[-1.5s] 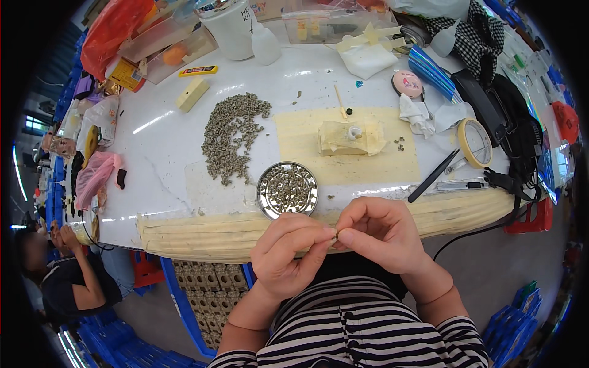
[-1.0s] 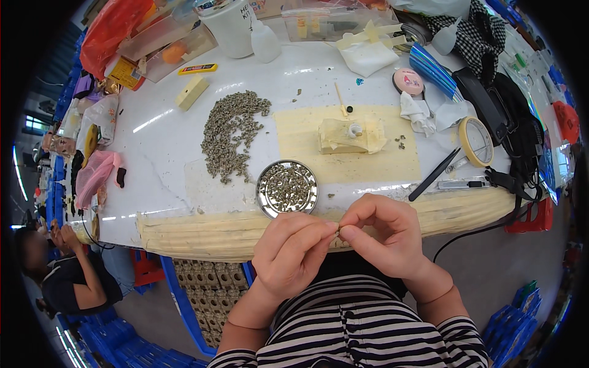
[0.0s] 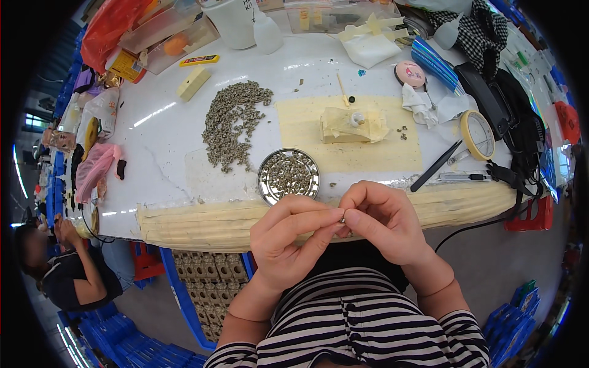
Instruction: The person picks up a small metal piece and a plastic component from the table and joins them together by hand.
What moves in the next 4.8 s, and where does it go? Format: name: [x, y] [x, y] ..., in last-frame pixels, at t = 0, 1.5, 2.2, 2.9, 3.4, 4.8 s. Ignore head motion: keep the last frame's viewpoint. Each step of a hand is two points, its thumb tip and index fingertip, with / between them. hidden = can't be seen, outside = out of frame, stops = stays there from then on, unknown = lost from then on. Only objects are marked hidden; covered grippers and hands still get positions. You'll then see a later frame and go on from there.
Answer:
small metal piece: [341, 220] [334, 213] [337, 218] [324, 207] [314, 200] [332, 218]
small grey plastic component: [343, 219] [336, 212] [340, 216] [339, 186] [338, 186] [334, 217]
left hand: [337, 223]/[337, 209] [328, 217]/[324, 207] [332, 218]/[330, 209] [280, 189]/[277, 178] [305, 209]/[305, 191] [327, 224]/[323, 213]
right hand: [347, 216]/[339, 217] [340, 214]/[338, 202] [339, 216]/[345, 208] [347, 194]/[350, 187] [343, 194]/[345, 186] [340, 217]/[341, 209]

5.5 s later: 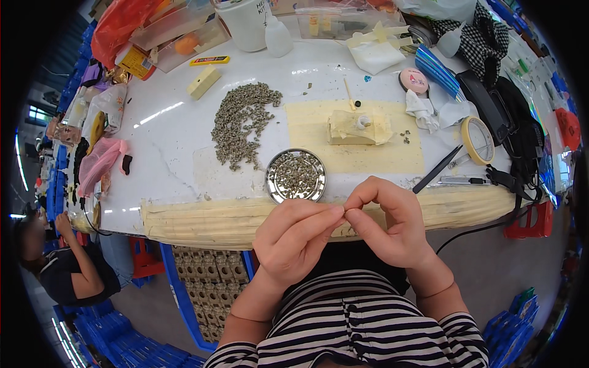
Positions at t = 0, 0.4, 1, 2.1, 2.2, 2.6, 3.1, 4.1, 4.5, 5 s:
small metal piece: [341, 216] [343, 216] [341, 213] [339, 207] [339, 207] [341, 176] [334, 183] [342, 186] stops
small grey plastic component: [343, 216] [345, 216] [343, 212] [340, 207] [340, 208] [342, 177] [335, 185] [343, 187] stops
wooden toothpick: hidden hidden hidden hidden hidden [374, 121] [373, 125] [363, 173] stops
left hand: [339, 218]/[336, 208] [338, 218]/[334, 206] [331, 214]/[331, 208] [331, 209]/[330, 202] [331, 207]/[331, 200] [333, 183]/[331, 173] [328, 186]/[324, 176] [335, 188]/[332, 175] stops
right hand: [349, 215]/[348, 208] [348, 216]/[344, 213] [349, 214]/[345, 210] [350, 212]/[345, 201] [356, 207]/[351, 196] [385, 136]/[391, 124] [382, 133]/[391, 124] [378, 170]/[372, 159] stops

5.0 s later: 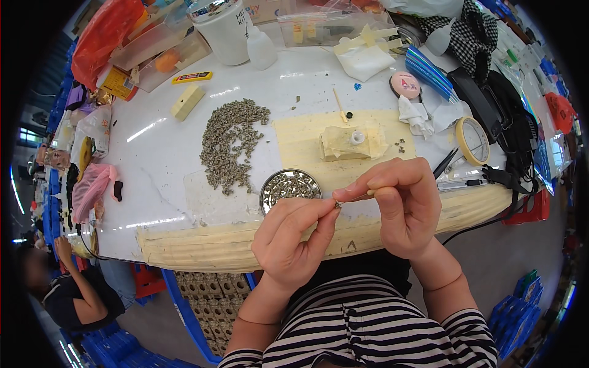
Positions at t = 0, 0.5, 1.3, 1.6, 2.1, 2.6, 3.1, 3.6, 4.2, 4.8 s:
small metal piece: [338, 205] [334, 206] [330, 207] [336, 212] [338, 205] hidden hidden hidden hidden [352, 219]
small grey plastic component: [340, 206] [336, 207] [337, 212] [337, 213] hidden hidden hidden hidden hidden [354, 219]
wooden toothpick: [359, 195] [368, 127] [364, 130] stops
left hand: [328, 207]/[327, 200] [328, 208]/[324, 200] [327, 210]/[325, 203] [330, 213]/[328, 207] [333, 210]/[331, 205] [343, 216]/[342, 210] [350, 209]/[350, 204] [351, 223]/[353, 215] [346, 222]/[352, 209] [346, 224]/[344, 213]
right hand: [377, 193]/[371, 179] [378, 122]/[384, 116] [337, 204]/[349, 199] [342, 208]/[347, 204] [345, 206]/[352, 202] [351, 207]/[352, 209] [358, 203]/[361, 200] [356, 212]/[361, 211] [354, 214]/[360, 211] [352, 214]/[353, 216]

